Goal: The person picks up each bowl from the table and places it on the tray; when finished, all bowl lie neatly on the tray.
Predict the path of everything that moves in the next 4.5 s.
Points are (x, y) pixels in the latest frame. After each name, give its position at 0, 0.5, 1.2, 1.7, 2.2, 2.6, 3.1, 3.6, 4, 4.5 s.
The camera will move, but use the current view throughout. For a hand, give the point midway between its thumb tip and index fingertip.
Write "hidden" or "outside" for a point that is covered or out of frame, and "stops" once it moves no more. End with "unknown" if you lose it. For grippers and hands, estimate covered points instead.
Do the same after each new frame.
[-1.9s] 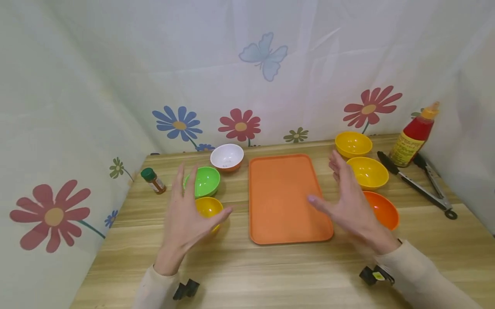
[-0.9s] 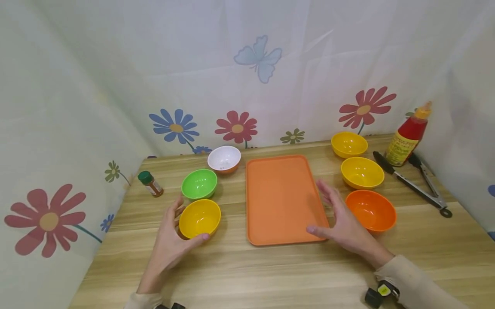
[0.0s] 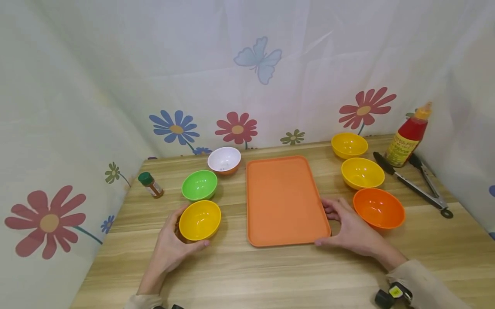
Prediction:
small yellow bowl: (200, 221) (201, 220) (216, 205) (238, 180) (263, 155) (281, 145) (294, 141) (295, 145) (298, 153) (297, 158)
left hand: (196, 221) (195, 219) (208, 202) (228, 179) (255, 154) (270, 146) (284, 141) (287, 145) (289, 153) (288, 157)

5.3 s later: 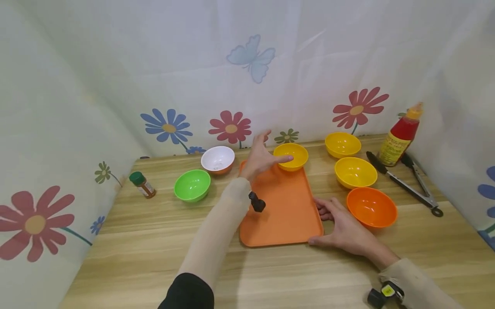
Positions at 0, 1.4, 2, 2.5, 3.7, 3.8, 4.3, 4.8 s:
small green bowl: (193, 186) (193, 186) (193, 186) (191, 185) (199, 177) (201, 175) (221, 162) (242, 158)
left hand: (276, 143) (208, 137) (186, 171) (187, 184) (194, 177) (197, 174) (216, 163) (235, 157)

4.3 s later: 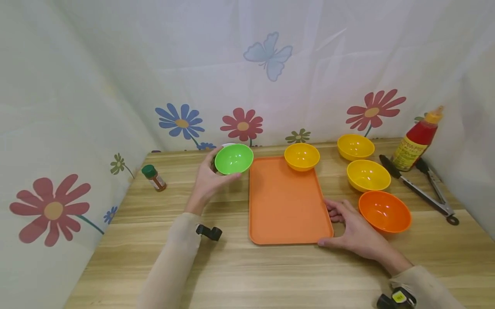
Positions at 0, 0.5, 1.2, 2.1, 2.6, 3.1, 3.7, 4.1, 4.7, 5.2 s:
small green bowl: (234, 160) (254, 156) (267, 155) (269, 157) stops
white bowl with red exterior: (227, 146) (227, 146) (227, 146) (227, 146) (227, 146) (227, 146) (227, 146) (227, 146) (229, 156) (228, 156)
left hand: (227, 160) (246, 155) (258, 155) (261, 157) (261, 150) (247, 137) (217, 140) (217, 150) (221, 156) (223, 158)

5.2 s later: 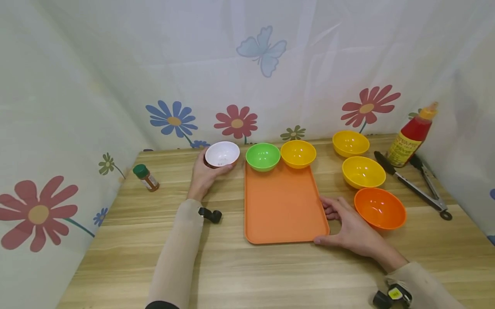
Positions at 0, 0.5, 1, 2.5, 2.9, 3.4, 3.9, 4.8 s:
white bowl with red exterior: (222, 155) (220, 156) (222, 152) (238, 147) (247, 148) (258, 152) (260, 160) (260, 181)
left hand: (218, 156) (215, 156) (215, 153) (230, 147) (238, 149) (248, 152) (250, 160) (250, 180)

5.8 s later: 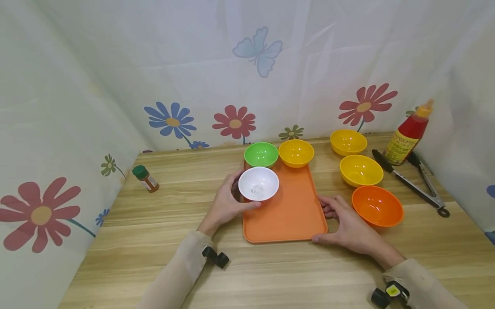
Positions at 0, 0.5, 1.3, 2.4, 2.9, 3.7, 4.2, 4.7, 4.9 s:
left hand: (247, 184) (235, 191) (242, 218) unknown
right hand: (307, 214) (307, 214) (307, 214) (314, 203) (342, 186) (377, 185) (376, 198) (370, 203) (370, 203)

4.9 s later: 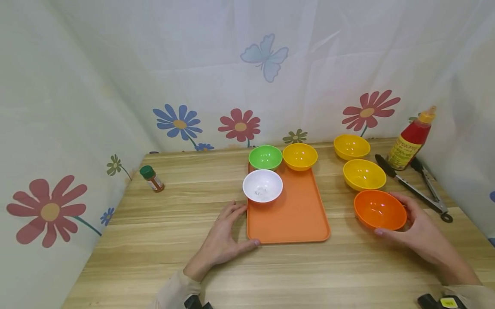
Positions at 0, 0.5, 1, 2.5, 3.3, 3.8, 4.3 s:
small orange bowl: (381, 211) (378, 209) (367, 197) (320, 178) (308, 183) stops
right hand: (373, 206) (372, 204) (361, 194) (317, 176) (305, 181) stops

